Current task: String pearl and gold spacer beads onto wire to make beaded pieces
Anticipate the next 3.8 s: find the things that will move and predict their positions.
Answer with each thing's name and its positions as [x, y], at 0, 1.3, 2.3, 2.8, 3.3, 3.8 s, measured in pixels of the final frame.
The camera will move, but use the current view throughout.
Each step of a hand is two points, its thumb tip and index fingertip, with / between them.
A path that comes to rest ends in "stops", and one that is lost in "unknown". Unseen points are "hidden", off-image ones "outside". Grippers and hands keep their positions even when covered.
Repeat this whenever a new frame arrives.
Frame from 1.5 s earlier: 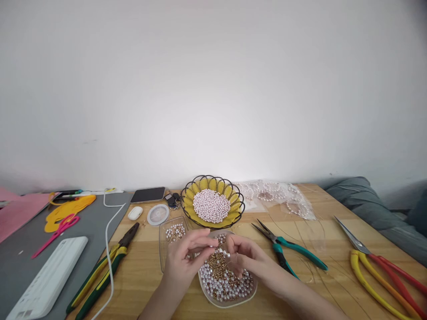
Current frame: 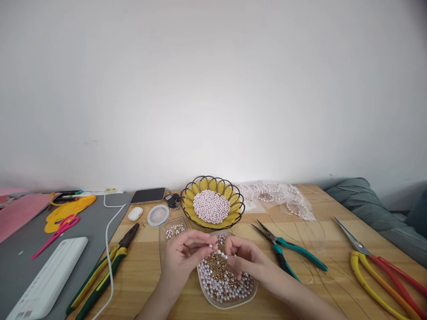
left hand: [212, 248]/[210, 240] [211, 250]/[210, 252] [213, 247]/[215, 246] [211, 246]/[216, 246] [215, 251]/[213, 251] [205, 239]/[210, 242]

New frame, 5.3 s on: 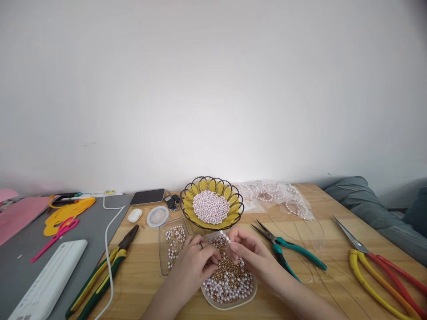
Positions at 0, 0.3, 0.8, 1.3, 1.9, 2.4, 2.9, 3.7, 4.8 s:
wire strung with pearl and gold beads: [225, 236] [226, 236] [226, 237] [225, 254] [224, 255] [224, 256] [222, 254] [222, 253] [219, 265]
left hand: [212, 265]/[219, 264] [216, 262]/[221, 266] [216, 261]/[221, 261] [210, 249]/[208, 240] [210, 248]/[210, 240] [211, 251]/[213, 252] [209, 244]/[212, 249] [205, 238]/[205, 248] [212, 244]/[211, 253]
right hand: [230, 242]/[233, 250] [230, 242]/[232, 249] [230, 244]/[233, 251] [230, 261]/[236, 262] [228, 261]/[235, 262] [227, 261]/[235, 262] [224, 258]/[229, 262] [226, 248]/[230, 256] [217, 269]/[224, 274]

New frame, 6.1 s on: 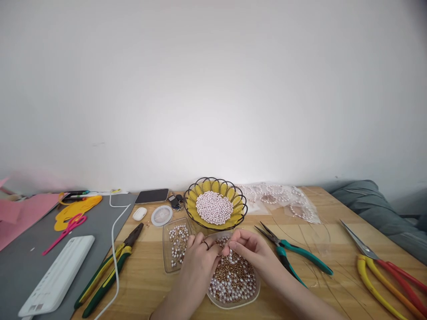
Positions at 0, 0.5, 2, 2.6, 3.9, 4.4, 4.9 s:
wire strung with pearl and gold beads: [229, 246] [230, 247] [231, 264] [234, 245] [229, 257] [229, 267] [228, 266]
left hand: [217, 252]/[222, 255] [215, 254]/[220, 253] [227, 261]/[229, 255] [215, 260]/[218, 263] [223, 251]/[225, 251] [214, 241]/[221, 246] [215, 242]/[223, 249]
right hand: [228, 242]/[231, 250] [228, 245]/[235, 254] [229, 269]/[239, 273] [233, 247]/[235, 252] [228, 261]/[233, 265] [227, 270]/[234, 273] [227, 270]/[234, 272]

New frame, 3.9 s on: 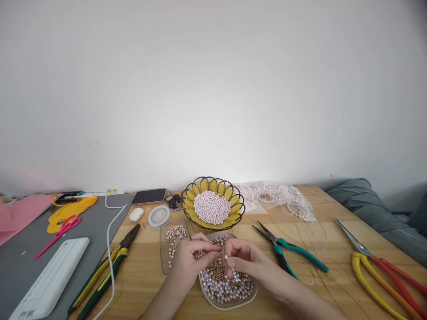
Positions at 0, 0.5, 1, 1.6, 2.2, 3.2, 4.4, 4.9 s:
wire strung with pearl and gold beads: [226, 258] [226, 267] [226, 266] [226, 265] [225, 261] [229, 251] [228, 259] [226, 261]
left hand: [220, 252]/[222, 251] [211, 242]/[218, 246] [212, 242]/[220, 249] [214, 243]/[220, 253] [213, 248]/[222, 255] [226, 290]/[228, 290] [212, 246]/[213, 245] [212, 245]/[212, 245]
right hand: [225, 261]/[230, 266] [225, 271]/[232, 274] [224, 271]/[231, 273] [224, 270]/[232, 272] [225, 264]/[228, 267] [229, 253]/[231, 257] [225, 263]/[232, 264] [223, 264]/[232, 266]

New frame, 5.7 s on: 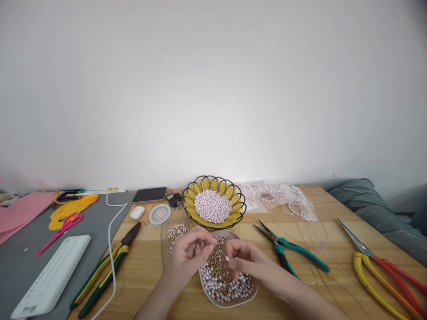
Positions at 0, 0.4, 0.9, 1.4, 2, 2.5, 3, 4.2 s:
wire strung with pearl and gold beads: [228, 259] [228, 259] [227, 258] [227, 258] [226, 255] [224, 257] [227, 246] [228, 254]
right hand: [224, 263]/[233, 264] [224, 262]/[233, 265] [224, 262]/[233, 264] [225, 262]/[232, 265] [224, 258]/[231, 261] [223, 260]/[229, 262] [227, 249]/[231, 254] [228, 258]/[234, 262]

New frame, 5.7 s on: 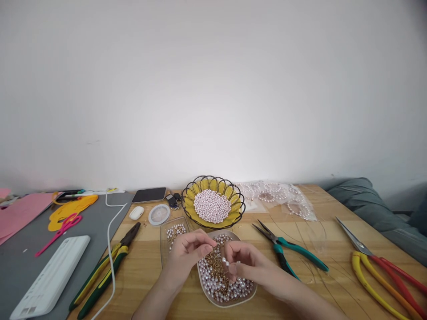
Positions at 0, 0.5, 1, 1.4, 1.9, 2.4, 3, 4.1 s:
wire strung with pearl and gold beads: [226, 262] [226, 262] [225, 262] [225, 260] [225, 261] [225, 261] [228, 258] [232, 242]
right hand: [226, 271]/[234, 269] [226, 269]/[233, 269] [224, 270]/[233, 270] [225, 267]/[232, 267] [224, 268]/[232, 268] [224, 268]/[232, 269] [227, 262]/[231, 264] [232, 247]/[234, 253]

